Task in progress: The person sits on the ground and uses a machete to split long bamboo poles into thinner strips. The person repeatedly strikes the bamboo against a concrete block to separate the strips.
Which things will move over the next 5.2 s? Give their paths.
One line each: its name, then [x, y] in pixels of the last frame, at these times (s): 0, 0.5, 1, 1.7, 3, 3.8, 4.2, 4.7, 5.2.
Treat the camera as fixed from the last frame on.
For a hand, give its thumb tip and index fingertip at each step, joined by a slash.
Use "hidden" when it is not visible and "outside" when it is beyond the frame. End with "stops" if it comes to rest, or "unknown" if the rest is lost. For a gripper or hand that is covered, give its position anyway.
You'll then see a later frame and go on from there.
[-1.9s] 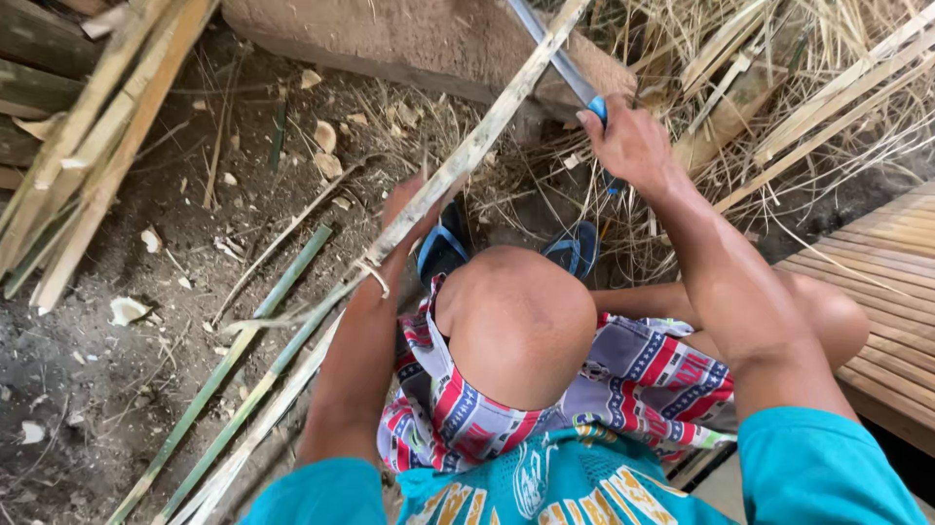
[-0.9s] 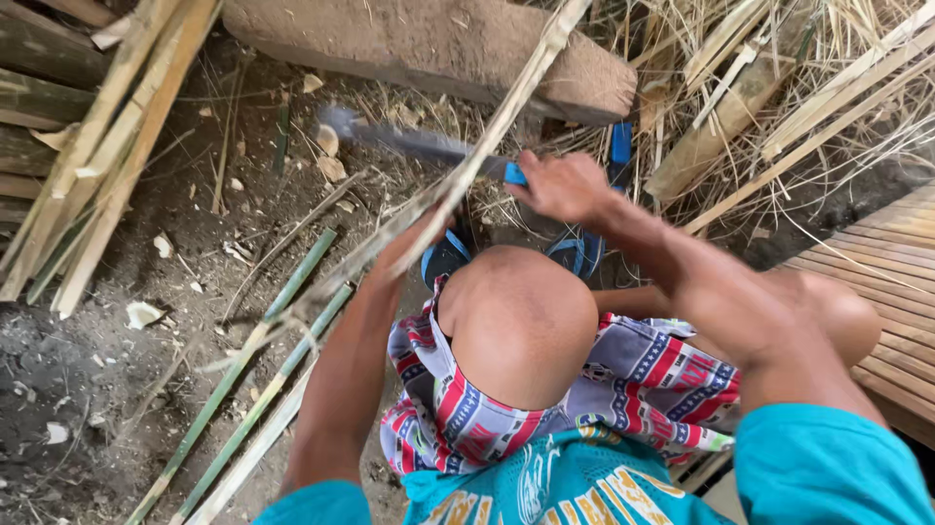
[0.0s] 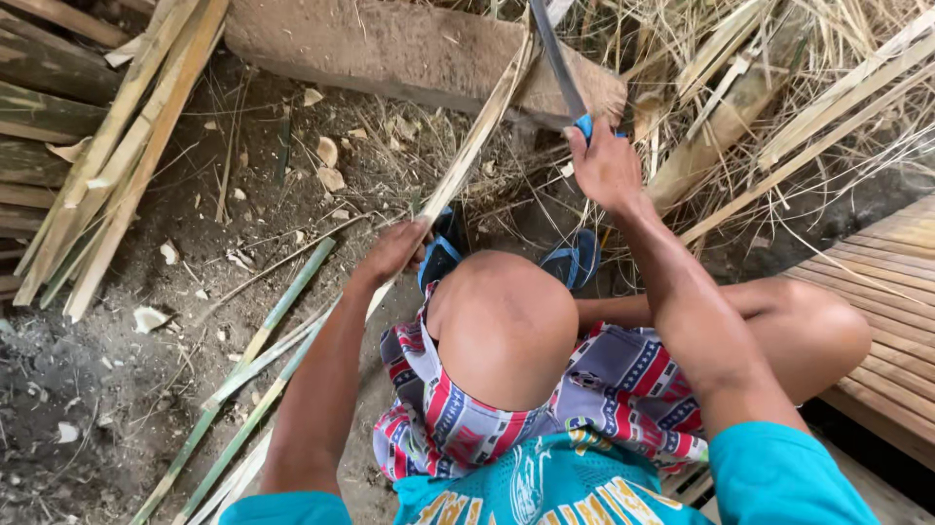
machete with blue handle: [561, 70] [606, 85] [466, 105] [526, 80] [524, 110] [577, 65] [504, 98] [493, 120] [499, 108]
long pale bamboo strip: [430, 213] [414, 242] [414, 242] [414, 242] [414, 242] [457, 188] [450, 194] [446, 196] [434, 203]
thin ragged bamboo sliver: [304, 330] [376, 234] [359, 210] [377, 51] hidden hidden hidden hidden hidden
left hand: [419, 217]/[423, 238] [384, 255]/[360, 234] [312, 255]/[314, 248] [389, 111]/[377, 91] [633, 10]/[685, 3] [455, 197]/[458, 175] [453, 192]/[452, 203] [443, 199]/[444, 216] [432, 194]/[438, 222]
right hand: [577, 129]/[595, 138] [604, 137]/[600, 158] [507, 176]/[527, 171] [532, 175]/[535, 167] [538, 170]/[541, 179] [588, 132]/[608, 130] [537, 167]/[566, 165] [583, 143]/[603, 140] [539, 180]/[567, 174]

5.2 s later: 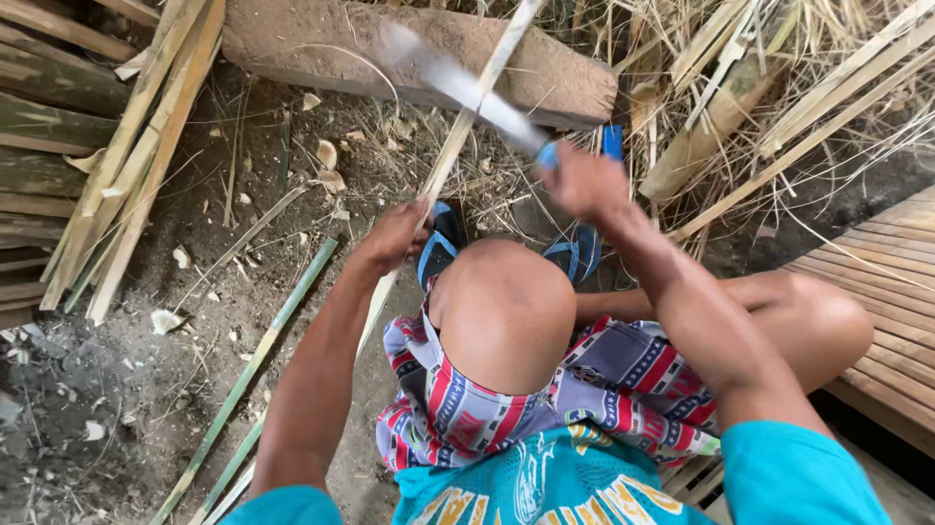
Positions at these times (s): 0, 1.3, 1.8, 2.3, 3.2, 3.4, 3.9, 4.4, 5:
machete with blue handle: [489, 105] [628, 51] [455, 196] [477, 130] [549, 50] [588, 46] [450, 174] [470, 123] [529, 55]
long pale bamboo strip: [427, 201] [402, 248] [438, 204] [430, 200] [394, 228] [395, 234] [406, 211] [403, 205] [377, 217]
left hand: [426, 193]/[433, 221] [397, 240]/[399, 259] [436, 215]/[427, 205] [431, 220]/[425, 217] [410, 231]/[401, 229] [414, 235]/[397, 215] [410, 221]/[402, 213] [415, 206]/[410, 208] [388, 217]/[386, 220]
right hand: [531, 176]/[560, 169] [627, 108]/[649, 114] [523, 211]/[548, 197] [546, 179]/[573, 170] [595, 129]/[621, 134] [603, 116]/[622, 126] [530, 188]/[555, 180] [531, 186]/[561, 171] [590, 114]/[617, 116]

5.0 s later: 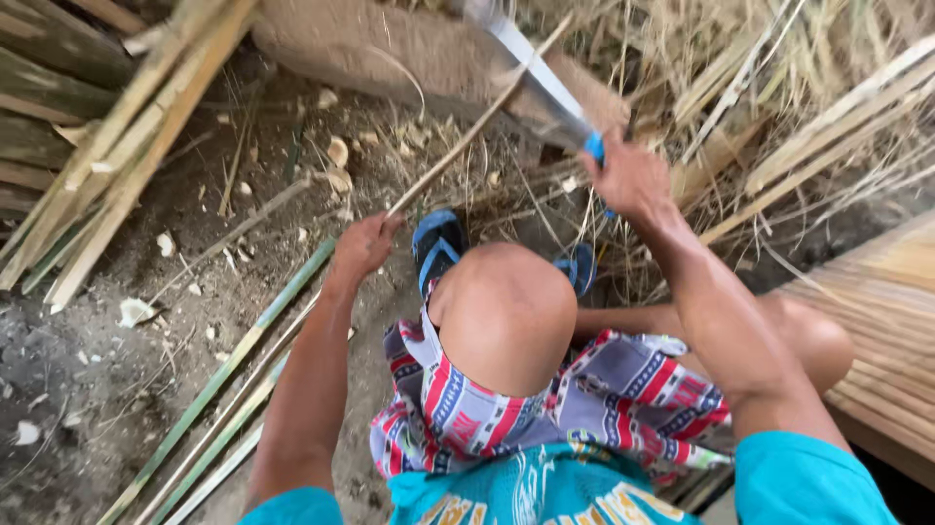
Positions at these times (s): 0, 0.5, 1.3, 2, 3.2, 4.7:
machete with blue handle: [546, 80] [544, 55] [505, 93] [582, 78] [446, 184] [497, 128]
long pale bamboo strip: [390, 216] [394, 212] [212, 179] outside [426, 202] [402, 231]
left hand: [397, 220]/[394, 223] [401, 192]/[428, 191] [433, 120]/[420, 112] [394, 143]/[387, 140] [424, 228]/[424, 236] [400, 248]/[394, 235]
right hand: [599, 139]/[623, 144] [577, 135]/[599, 124] [548, 170]/[557, 157] [569, 166]/[588, 162] [515, 217]/[540, 202] [560, 182]/[581, 169]

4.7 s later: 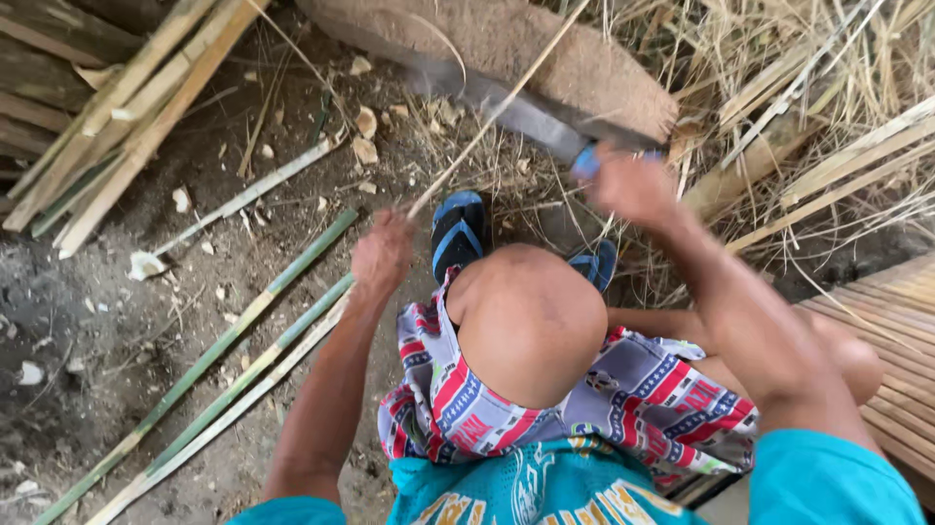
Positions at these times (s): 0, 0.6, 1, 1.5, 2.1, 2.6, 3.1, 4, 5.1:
machete with blue handle: [526, 117] [652, 43] [479, 149] [535, 90] [464, 182] [610, 62] [480, 141] [496, 143] [586, 81]
long pale bamboo strip: [413, 211] [385, 239] [435, 199] [433, 204] [452, 172] [401, 229] [459, 146] [445, 180] [414, 215]
left hand: [410, 228]/[405, 214] [385, 251]/[375, 238] [434, 212]/[423, 211] [427, 213]/[431, 220] [436, 199]/[444, 207] [402, 239]/[414, 237] [469, 151]/[452, 160] [448, 186]/[444, 183] [408, 233]/[402, 225]
right hand: [584, 181]/[607, 171] [645, 105]/[667, 116] [529, 216]/[555, 205] [581, 160]/[605, 162] [535, 219]/[559, 207] [620, 126]/[641, 131] [543, 183]/[570, 182] [570, 172]/[593, 167] [617, 147]/[645, 151]

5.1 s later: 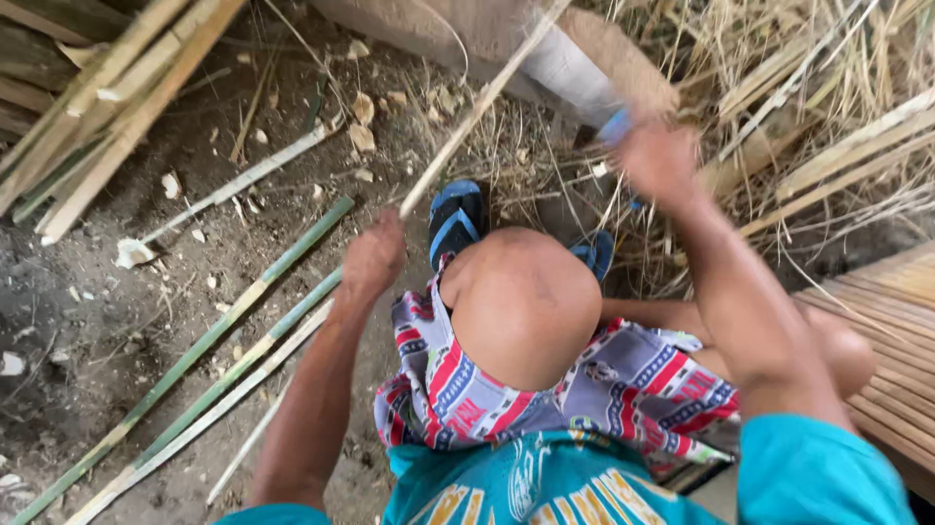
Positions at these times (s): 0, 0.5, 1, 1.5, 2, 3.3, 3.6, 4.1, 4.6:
machete with blue handle: [573, 76] [605, 61] [477, 179] [613, 53] [481, 159] [607, 77] [505, 128] [483, 161] [631, 62]
long pale bamboo strip: [405, 210] [400, 225] [423, 202] [406, 210] [424, 198] [426, 209] [461, 171] [432, 197] [402, 227]
left hand: [399, 228]/[392, 221] [405, 235]/[399, 223] [420, 213]/[418, 210] [408, 231]/[402, 224] [414, 215]/[413, 205] [436, 214]/[425, 197] [459, 177]/[460, 154] [430, 205]/[428, 217] [399, 228]/[396, 229]
right hand: [604, 140]/[631, 144] [610, 134]/[631, 135] [543, 203]/[571, 196] [623, 127]/[648, 137] [544, 205]/[569, 199] [623, 136]/[642, 143] [561, 182]/[585, 181] [559, 191]/[572, 191] [625, 130]/[644, 140]

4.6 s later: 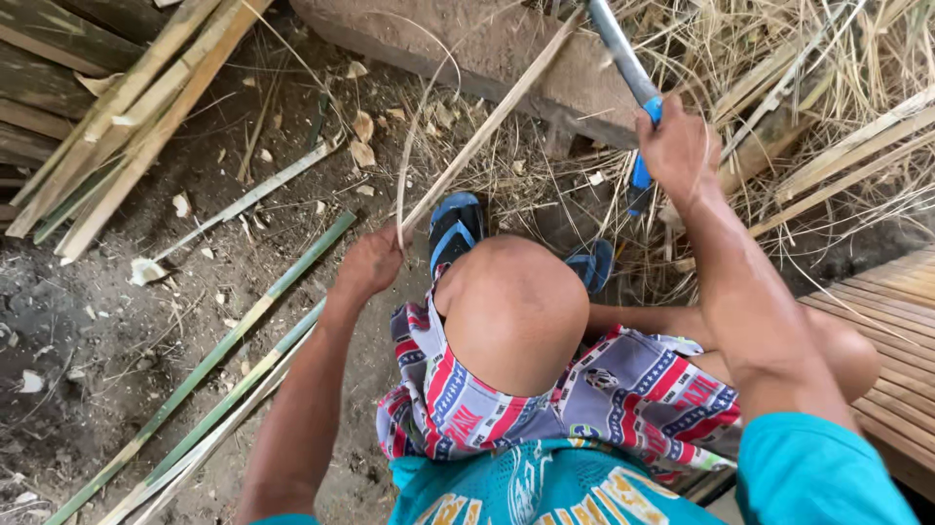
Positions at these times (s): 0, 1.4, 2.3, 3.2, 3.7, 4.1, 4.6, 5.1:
machete with blue handle: [624, 55] [497, 134] [557, 74] [553, 69] [599, 69] [484, 172] [501, 151] [677, 62]
long pale bamboo strip: [402, 230] [420, 199] [459, 153] [445, 156] [405, 222] [415, 208] [428, 204] [411, 208]
left hand: [398, 232]/[396, 233] [417, 209]/[423, 210] [484, 137]/[474, 138] [463, 149]/[461, 154] [410, 228]/[401, 224] [405, 224]/[401, 221] [434, 204]/[418, 211] [415, 221]/[406, 223]
right hand: [620, 125]/[641, 134] [557, 189]/[583, 180] [586, 144]/[611, 143] [575, 152]/[607, 142] [620, 139]/[641, 144] [570, 194]/[594, 190] [558, 203]/[582, 199] [661, 132]/[678, 147]

